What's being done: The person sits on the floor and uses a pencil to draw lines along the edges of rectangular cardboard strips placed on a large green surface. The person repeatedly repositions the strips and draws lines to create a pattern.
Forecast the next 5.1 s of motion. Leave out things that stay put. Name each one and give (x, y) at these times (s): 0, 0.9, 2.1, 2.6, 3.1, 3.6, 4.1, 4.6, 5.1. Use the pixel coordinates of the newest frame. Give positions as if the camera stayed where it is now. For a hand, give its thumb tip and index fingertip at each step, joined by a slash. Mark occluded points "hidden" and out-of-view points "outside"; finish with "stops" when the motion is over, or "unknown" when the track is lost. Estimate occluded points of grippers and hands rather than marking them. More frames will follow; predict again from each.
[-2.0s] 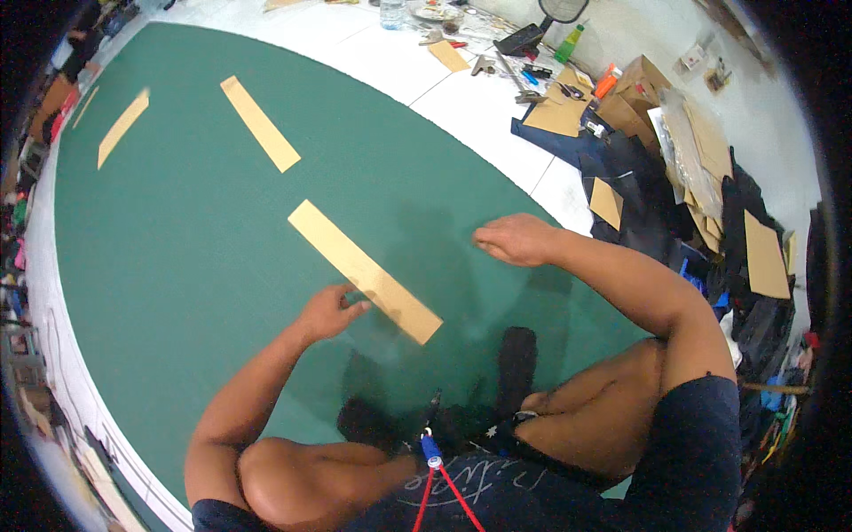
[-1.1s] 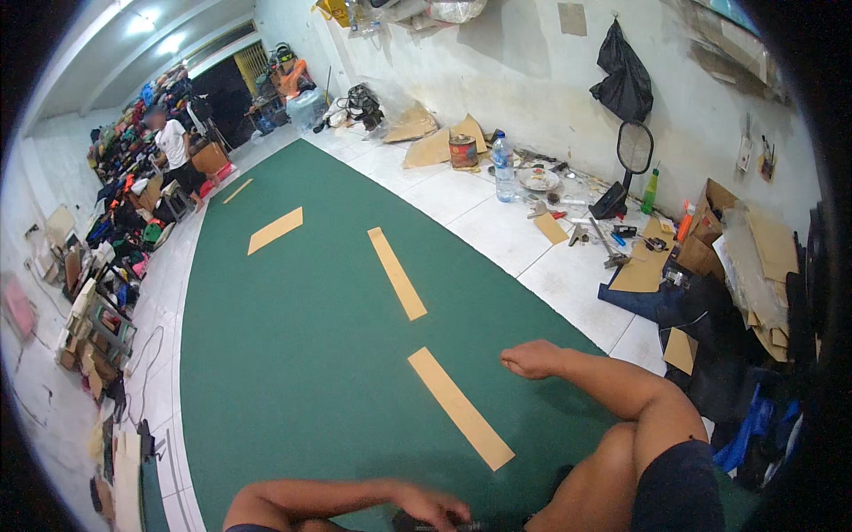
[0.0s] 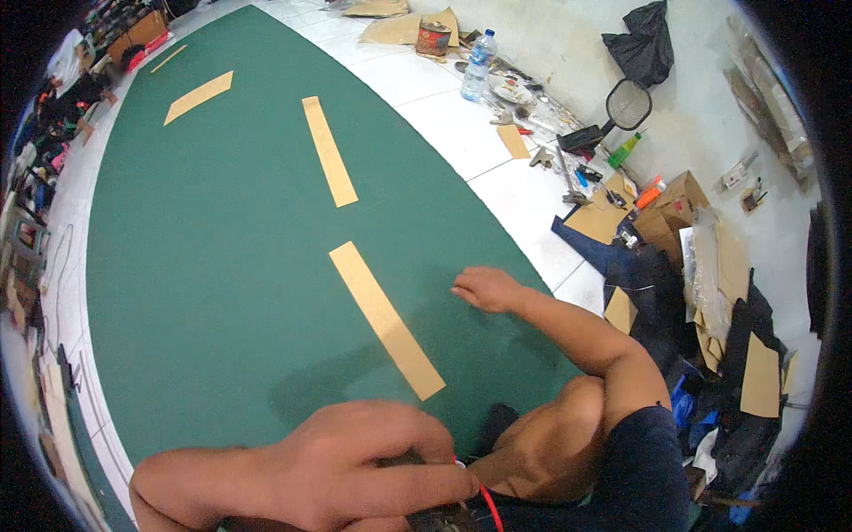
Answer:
long tan cardboard strip: (385, 321) (385, 321) (385, 321) (385, 321) (385, 321) (385, 321) (385, 321) (385, 321) (364, 297)
thin yellow pencil: hidden (454, 300) (458, 298) (458, 297) (456, 299) (449, 298) (460, 288) (512, 343) (487, 362)
left hand: (437, 521)/(458, 487) (462, 515)/(470, 487) (466, 531)/(480, 492) (466, 531)/(488, 488) (437, 473)/(449, 440) (407, 492)/(406, 473) (355, 361)/(352, 337) (373, 328)/(365, 288) (351, 293)/(337, 256)
right hand: (456, 291)/(459, 287) (464, 306)/(461, 301) (464, 305)/(463, 298) (465, 303)/(464, 298) (463, 305)/(464, 299) (457, 305)/(460, 300) (469, 298)/(469, 291) (515, 351)/(516, 342) (481, 367)/(497, 366)

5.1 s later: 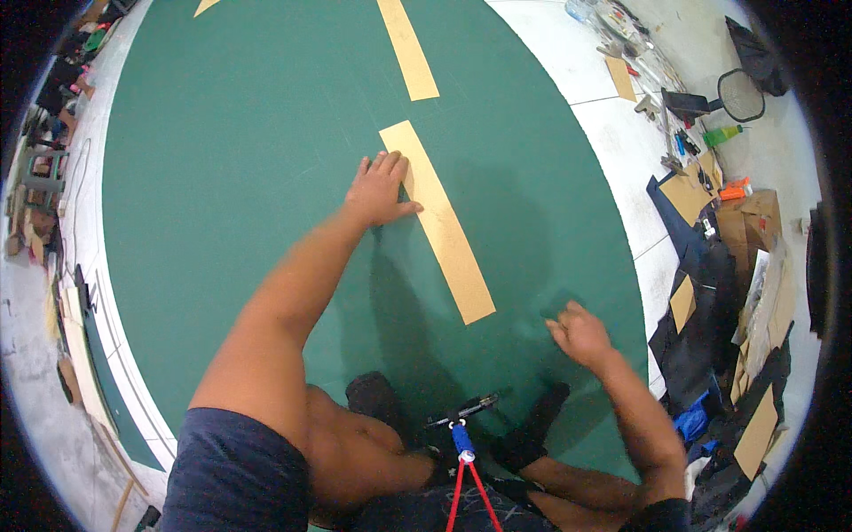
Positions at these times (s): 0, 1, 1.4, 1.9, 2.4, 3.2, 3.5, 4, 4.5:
thin yellow pencil: (555, 321) (522, 316) stops
left hand: (418, 207)/(406, 159) (421, 196)/(404, 150) (419, 193)/(403, 147) (418, 194)/(400, 147) stops
right hand: (549, 326)/(563, 328) (497, 313)/(522, 310) (495, 310)/(521, 310) (494, 309)/(520, 308) (493, 309)/(519, 309) (493, 320)/(519, 319) (490, 310)/(517, 309) stops

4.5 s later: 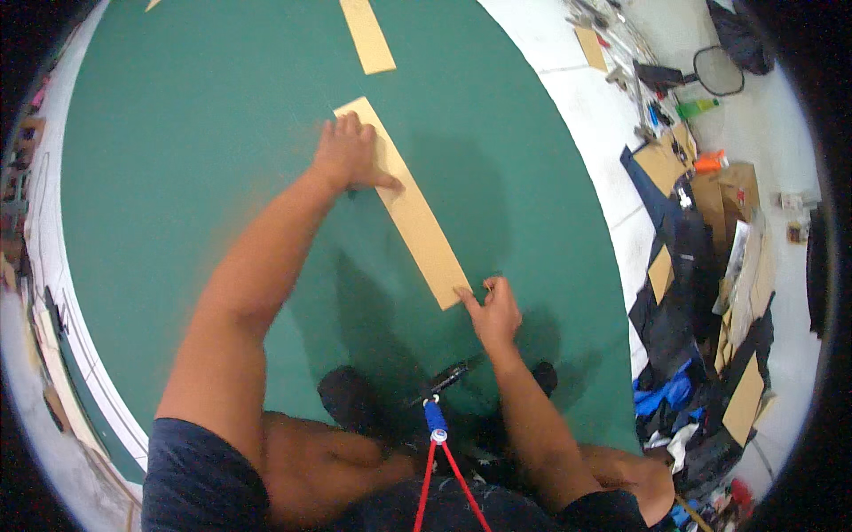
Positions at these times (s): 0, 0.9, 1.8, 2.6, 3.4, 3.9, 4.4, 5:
long tan cardboard strip: (405, 201) (404, 202) (404, 202) (404, 202) (404, 202) (404, 202) (430, 214) (453, 188)
thin yellow pencil: (489, 293) (382, 100) (402, 145) (440, 240) (447, 248) (386, 97) (452, 252) (567, 172)
left hand: (387, 186)/(366, 124) (393, 201)/(366, 126) (395, 196)/(373, 119) (382, 194)/(371, 116) (384, 193)/(372, 115) (391, 195)/(366, 118) (406, 204)/(388, 150) (376, 234)/(373, 187)
right hand: (459, 291)/(486, 287) (379, 99)/(377, 98) (407, 156)/(399, 147) (452, 264)/(440, 250) (454, 258)/(446, 248) (386, 100)/(390, 103) (445, 275)/(448, 262) (564, 202)/(567, 188)

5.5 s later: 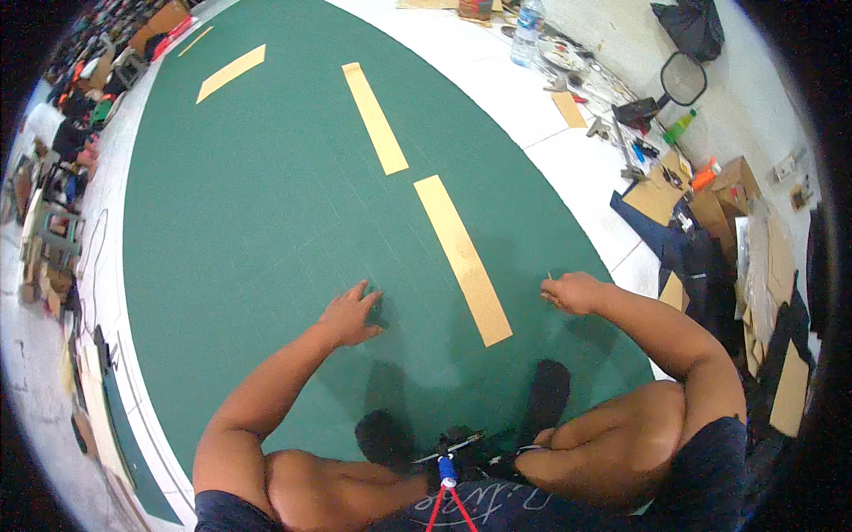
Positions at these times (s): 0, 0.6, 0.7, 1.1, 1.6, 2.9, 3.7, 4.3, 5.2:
thin yellow pencil: (551, 282) (478, 239) (477, 242) (489, 227) (551, 216) (528, 327) (520, 318) stops
left hand: (378, 331)/(379, 292) (370, 353)/(362, 320) (359, 352)/(350, 319) (365, 317)/(351, 288) (396, 273)/(381, 247) (444, 259)/(432, 219) (428, 246)/(403, 211) stops
right hand: (544, 299)/(552, 294) (478, 263)/(477, 256) (478, 266)/(476, 259) (488, 256)/(487, 246) (547, 242)/(547, 233) (519, 356)/(515, 338) (510, 344)/(502, 330) stops

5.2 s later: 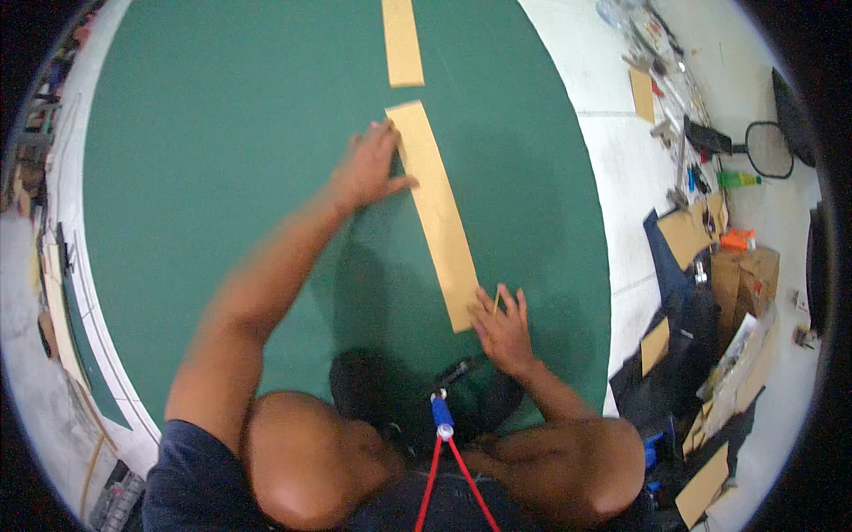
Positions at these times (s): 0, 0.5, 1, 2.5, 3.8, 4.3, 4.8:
thin yellow pencil: (497, 301) (491, 301) (492, 302) (430, 102) (459, 226) (488, 278) (455, 309)
left hand: (413, 184)/(391, 132) (411, 194)/(387, 126) (410, 195)/(388, 129) (410, 204)/(413, 125) (400, 201)/(419, 123) (394, 200)/(411, 119) (399, 194)/(414, 132)
right hand: (475, 323)/(472, 307) (471, 325)/(467, 307) (470, 325)/(466, 308) (428, 104)/(427, 100) (461, 246)/(452, 236) (484, 306)/(477, 290) (454, 324)/(449, 309)

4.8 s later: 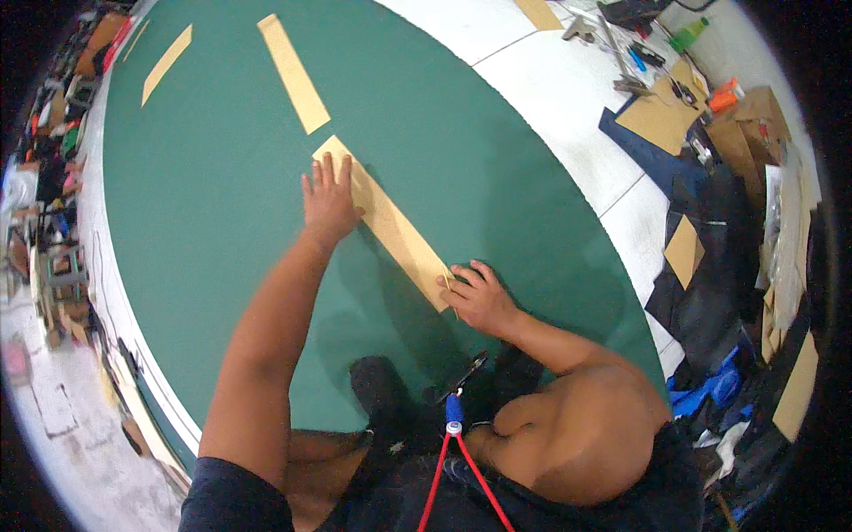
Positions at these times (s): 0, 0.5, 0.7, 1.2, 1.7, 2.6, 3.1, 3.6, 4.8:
long tan cardboard strip: (387, 225) (387, 225) (387, 225) (387, 225) (387, 225) (387, 225) (383, 222) (433, 231) (420, 199)
thin yellow pencil: (451, 293) (455, 280) (449, 241) (447, 245) (467, 281) (437, 245) (516, 247) (464, 285) (486, 261)
left hand: (363, 214)/(349, 160) (437, 291)/(409, 228) (437, 289)/(412, 224) (436, 290)/(415, 222) unknown
right hand: (457, 307)/(445, 295) (457, 295)/(446, 279) (450, 250)/(442, 235) (448, 249)/(442, 241) (472, 289)/(465, 282) (438, 254)/(436, 246) (507, 248)/(502, 243) (465, 314)/(460, 298) (485, 282)/(472, 268)

